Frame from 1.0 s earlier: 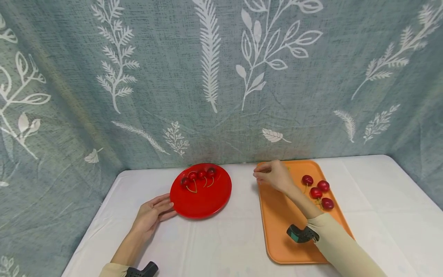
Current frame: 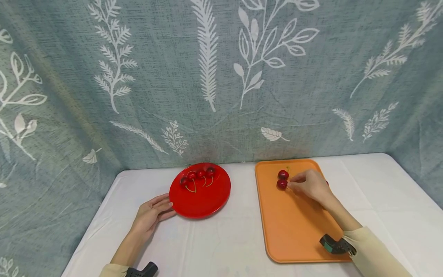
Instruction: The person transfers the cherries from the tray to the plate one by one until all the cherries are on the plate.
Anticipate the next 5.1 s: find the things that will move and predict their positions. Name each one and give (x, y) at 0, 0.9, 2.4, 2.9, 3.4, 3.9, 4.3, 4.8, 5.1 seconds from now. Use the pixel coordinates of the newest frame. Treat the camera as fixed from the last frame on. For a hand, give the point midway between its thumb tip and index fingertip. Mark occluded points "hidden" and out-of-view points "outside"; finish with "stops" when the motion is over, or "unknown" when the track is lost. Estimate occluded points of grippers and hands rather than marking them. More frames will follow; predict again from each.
dark red cherry: (282, 185) (280, 183) (232, 173) (211, 176) (199, 178) (197, 182) stops
right hand: (277, 183) (276, 188) (229, 179) (208, 184) (196, 185) (196, 187) (200, 185) (215, 168) (229, 160)

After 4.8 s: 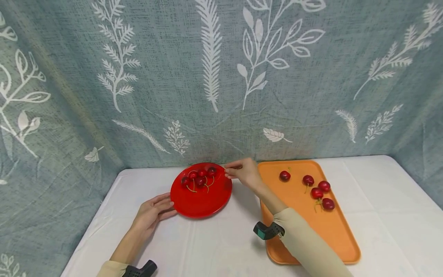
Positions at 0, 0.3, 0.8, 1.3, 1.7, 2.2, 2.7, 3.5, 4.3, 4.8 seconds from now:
red cherry: (284, 176) (284, 176) (284, 176) (284, 176) (284, 176) (285, 176) (277, 163) (247, 158) (219, 172) (211, 179)
right hand: (216, 168) (230, 160) (259, 157) (280, 162) (279, 166) (277, 167) (274, 162) (246, 163) (216, 176) (209, 182)

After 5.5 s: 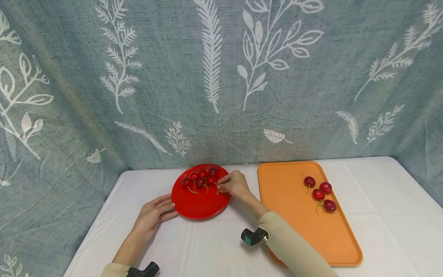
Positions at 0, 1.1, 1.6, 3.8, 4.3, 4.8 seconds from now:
dark red cherry: (309, 182) (309, 182) (309, 182) (302, 169) (283, 161) (261, 162)
right hand: (210, 184) (232, 175) (258, 175) (297, 176) (276, 170) (255, 170)

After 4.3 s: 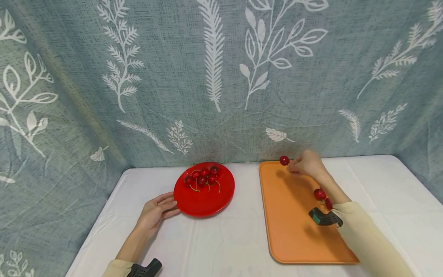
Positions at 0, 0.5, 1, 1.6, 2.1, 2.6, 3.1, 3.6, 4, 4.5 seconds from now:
dark red cherry: (284, 160) (263, 160) (239, 169) (223, 175) (220, 178) stops
right hand: (278, 168) (257, 169) (234, 176) (217, 180) (215, 181) (222, 181) (247, 179) (286, 192) (307, 201) (315, 207)

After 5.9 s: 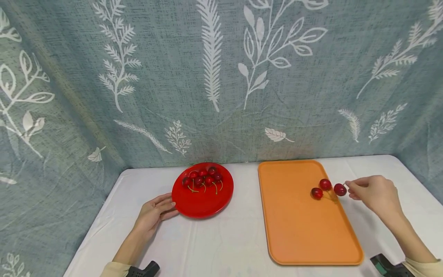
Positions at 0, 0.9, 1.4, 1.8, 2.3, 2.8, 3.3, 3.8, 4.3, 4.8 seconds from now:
dark red cherry: (340, 189) (282, 179) (236, 176) (215, 186) (213, 191) stops
right hand: (335, 186) (282, 174) (238, 172) (216, 179) (212, 183) (212, 182) (218, 180) (230, 179) (259, 171) (300, 175)

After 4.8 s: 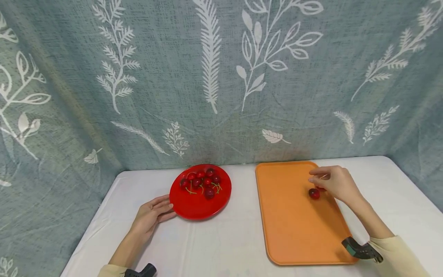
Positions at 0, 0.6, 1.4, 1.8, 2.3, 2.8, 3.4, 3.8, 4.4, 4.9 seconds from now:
red cherry: (314, 193) (314, 193) (313, 189) (306, 175) (289, 168) (262, 172) (238, 172) (227, 181) (223, 184) (222, 184)
right hand: (298, 176) (310, 196) (309, 195) (301, 182) (285, 175) (259, 179) (233, 179) (222, 186) (220, 185) (236, 173)

